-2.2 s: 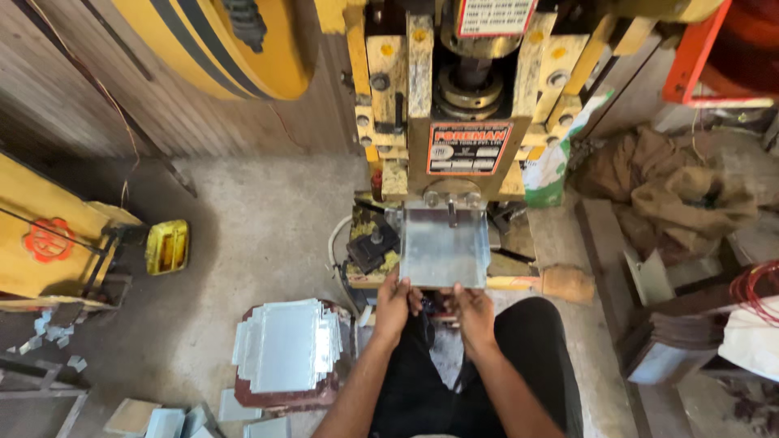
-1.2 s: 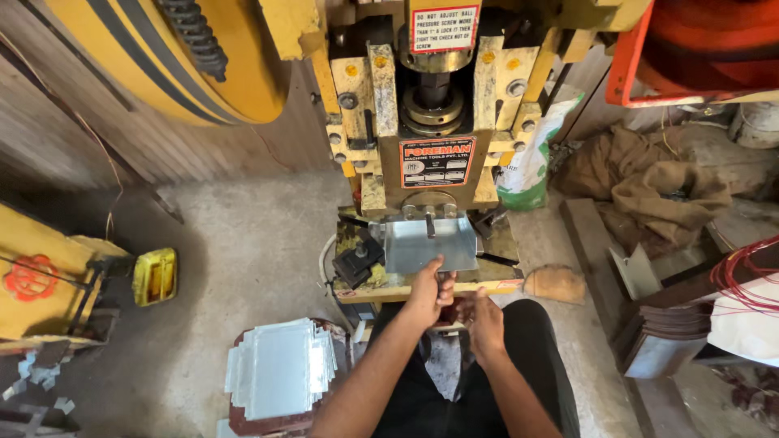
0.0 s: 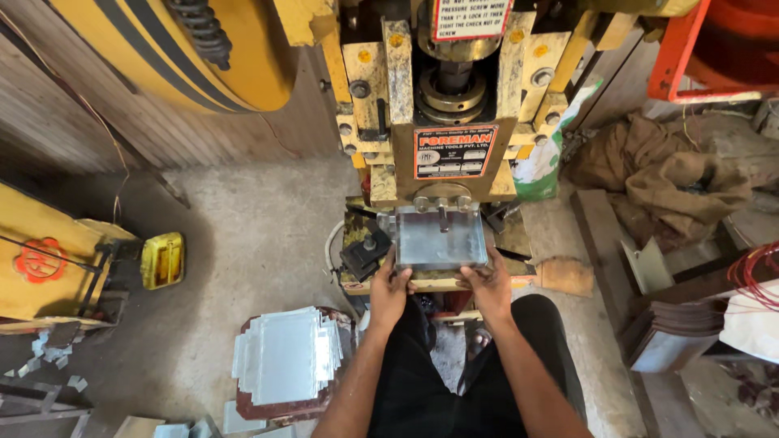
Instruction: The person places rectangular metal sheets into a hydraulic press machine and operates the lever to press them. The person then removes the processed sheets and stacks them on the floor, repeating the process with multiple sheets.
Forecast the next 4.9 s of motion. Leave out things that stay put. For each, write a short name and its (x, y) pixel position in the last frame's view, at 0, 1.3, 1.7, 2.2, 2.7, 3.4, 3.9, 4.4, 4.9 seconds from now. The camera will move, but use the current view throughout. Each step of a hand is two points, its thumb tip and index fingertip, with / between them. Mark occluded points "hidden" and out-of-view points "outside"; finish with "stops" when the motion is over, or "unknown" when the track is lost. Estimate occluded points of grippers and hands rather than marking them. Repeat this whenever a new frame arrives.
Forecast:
folded metal sheet tray: (441, 240) (447, 234) (443, 270) (354, 369) outside hidden hidden hidden hidden
notched metal sheet: (285, 355) (285, 355) (285, 355) (285, 355) (285, 355) (274, 345) (406, 328) (450, 277) (446, 267)
left hand: (409, 272)/(396, 246) (415, 263)/(398, 234) (388, 289)/(395, 286) (339, 389)/(345, 397) outside (275, 355)/(283, 358) (375, 349)/(388, 340) (406, 305)/(413, 307) (393, 286)/(408, 290)
right hand: (465, 270)/(483, 245) (472, 258)/(491, 229) (480, 279)/(486, 267) (368, 374)/(367, 342) (313, 399)/(307, 393) (407, 333)/(399, 332) (476, 317)/(454, 312) (494, 307)/(488, 290) (503, 280)/(492, 264)

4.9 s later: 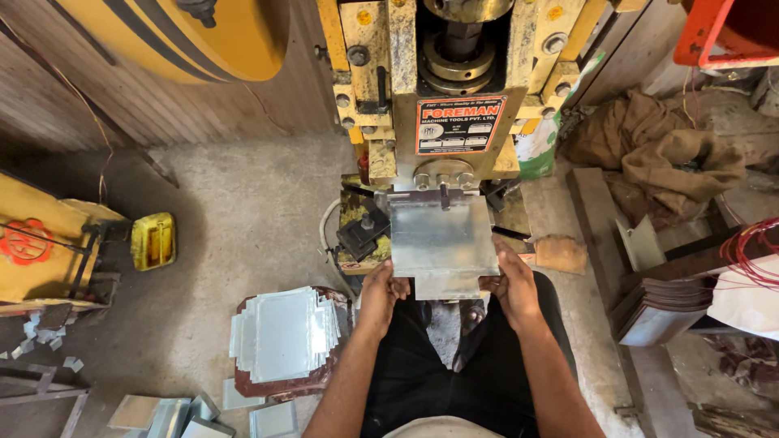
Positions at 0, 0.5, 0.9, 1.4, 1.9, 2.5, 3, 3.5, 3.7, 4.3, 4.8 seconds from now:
notched metal sheet: (442, 242) (450, 220) (474, 238) (444, 247) (439, 237) (445, 221) (441, 228) (432, 232) (434, 230) (440, 220) (448, 242)
left hand: (388, 262)/(404, 266) (370, 256)/(403, 256) (393, 263)/(425, 256) (406, 270)/(405, 264) (396, 266)/(401, 252) (371, 252)/(409, 249) (407, 257)/(409, 250) (393, 260)/(398, 251) (400, 275)/(413, 273) (450, 232)/(458, 246) (372, 249)/(404, 247)
right hand: (501, 254)/(489, 239) (525, 240)/(501, 234) (508, 259)/(506, 246) (508, 272)/(510, 261) (491, 257)/(487, 242) (511, 220)/(487, 226) (456, 270)/(449, 263) (442, 266)/(432, 267) (444, 265)/(434, 267) (489, 267)/(465, 270) (490, 243)/(501, 222)

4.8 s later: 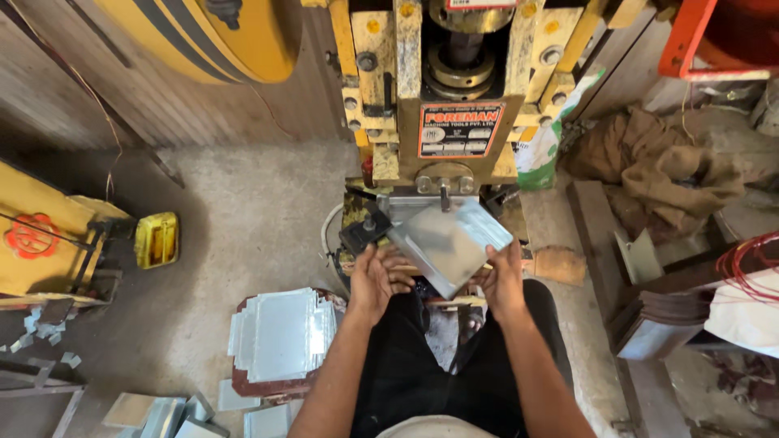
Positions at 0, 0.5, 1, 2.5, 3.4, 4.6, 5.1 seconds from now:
notched metal sheet: (448, 245) (438, 224) (438, 221) (184, 436) hidden hidden hidden
left hand: (373, 249)/(404, 248) (407, 253)/(392, 227) (406, 248)/(382, 226) (226, 418)/(247, 410) (322, 335)/(317, 320) (314, 320)/(298, 314) (274, 331)/(273, 339)
right hand: (490, 246)/(501, 227) (456, 254)/(482, 227) (458, 249)/(485, 225) (357, 339)/(350, 334) (407, 321)/(401, 315) (422, 309)/(416, 307) (424, 312)/(416, 309)

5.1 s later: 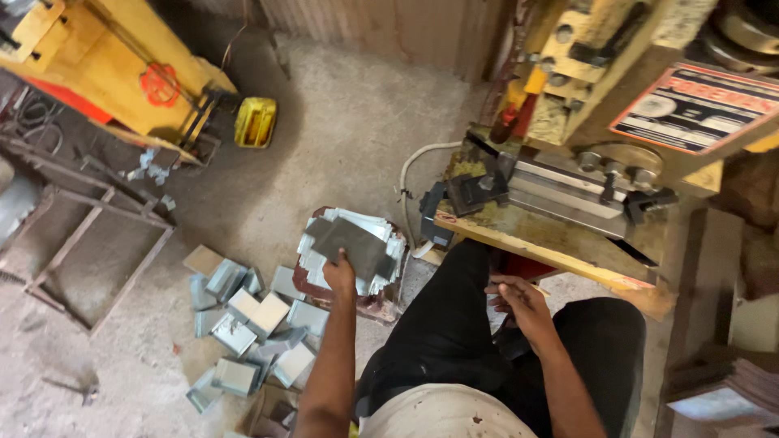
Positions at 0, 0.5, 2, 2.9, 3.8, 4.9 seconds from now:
notched metal sheet with dark spot: (351, 247) (529, 270) (555, 219) (592, 241) (555, 217) (558, 212)
left hand: (341, 246)/(337, 253) (489, 269)/(515, 266) (482, 207)/(501, 219) (515, 249)/(542, 248) (495, 230)/(500, 228) (477, 205)/(501, 222)
right hand: (503, 286)/(493, 278) (589, 295)/(559, 272) (623, 260)/(609, 240) (579, 294)/(568, 274) (601, 270)/(606, 250) (643, 254)/(615, 243)

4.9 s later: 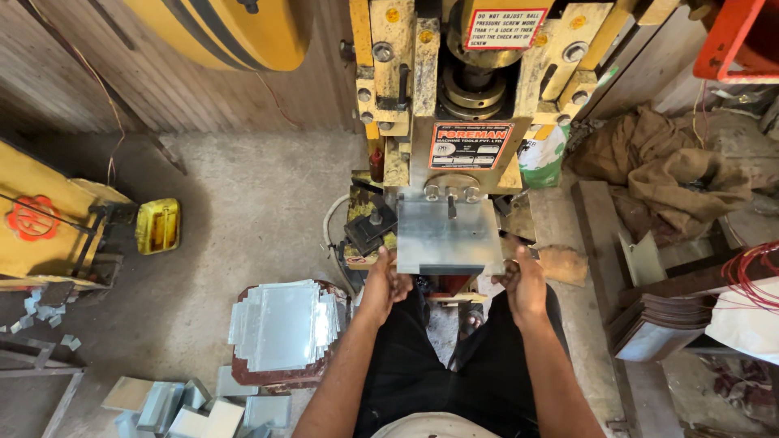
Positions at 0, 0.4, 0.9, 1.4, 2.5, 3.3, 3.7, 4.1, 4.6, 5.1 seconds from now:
notched metal sheet with dark spot: (448, 235) (449, 226) (444, 232) (440, 231) (446, 244) (447, 224) stops
left hand: (380, 248)/(407, 257) (396, 248)/(425, 264) (412, 260)/(415, 256) (411, 273)/(417, 269) (367, 241)/(409, 245) (407, 255)/(400, 232) (400, 255)/(394, 234) stops
right hand: (521, 249)/(502, 246) (498, 229)/(492, 227) (450, 275)/(432, 277) (450, 269)/(435, 277) (485, 254)/(496, 232) (469, 255)/(488, 229) (468, 257)/(483, 232) (470, 252)/(485, 227) stops

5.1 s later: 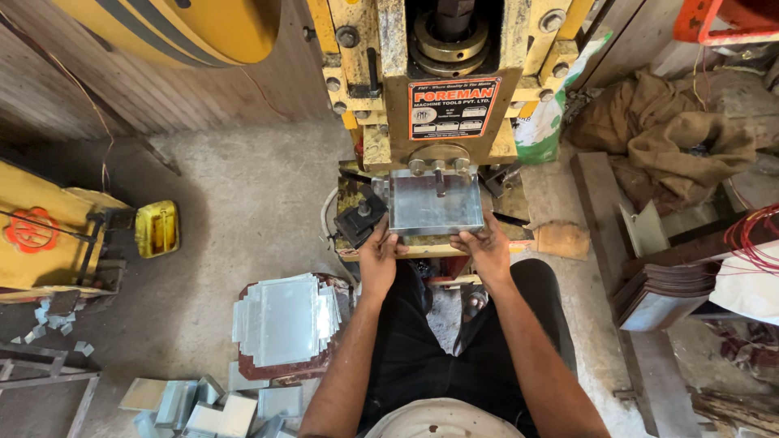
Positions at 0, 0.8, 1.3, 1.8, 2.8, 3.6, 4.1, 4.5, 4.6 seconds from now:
notched metal sheet with dark spot: (436, 203) (438, 204) (428, 246) (301, 344) hidden hidden hidden hidden hidden
flat notched metal sheet: (285, 320) (285, 320) (285, 320) (285, 320) (281, 309) (281, 323) (282, 325) (275, 332) (272, 330)
left hand: (396, 236)/(388, 216) (398, 227)/(388, 204) (379, 265)/(386, 276) (285, 374)/(291, 373) (310, 323)/(312, 333) (330, 342)/(327, 315) (276, 367)/(272, 389) (260, 359)/(264, 369) (259, 350)/(253, 358)
right hand: (464, 233)/(479, 206) (458, 226)/(486, 192) (470, 259)/(477, 245) (375, 316)/(367, 308) (410, 299)/(404, 294) (385, 321)/(379, 317) (388, 321)/(383, 318) stops

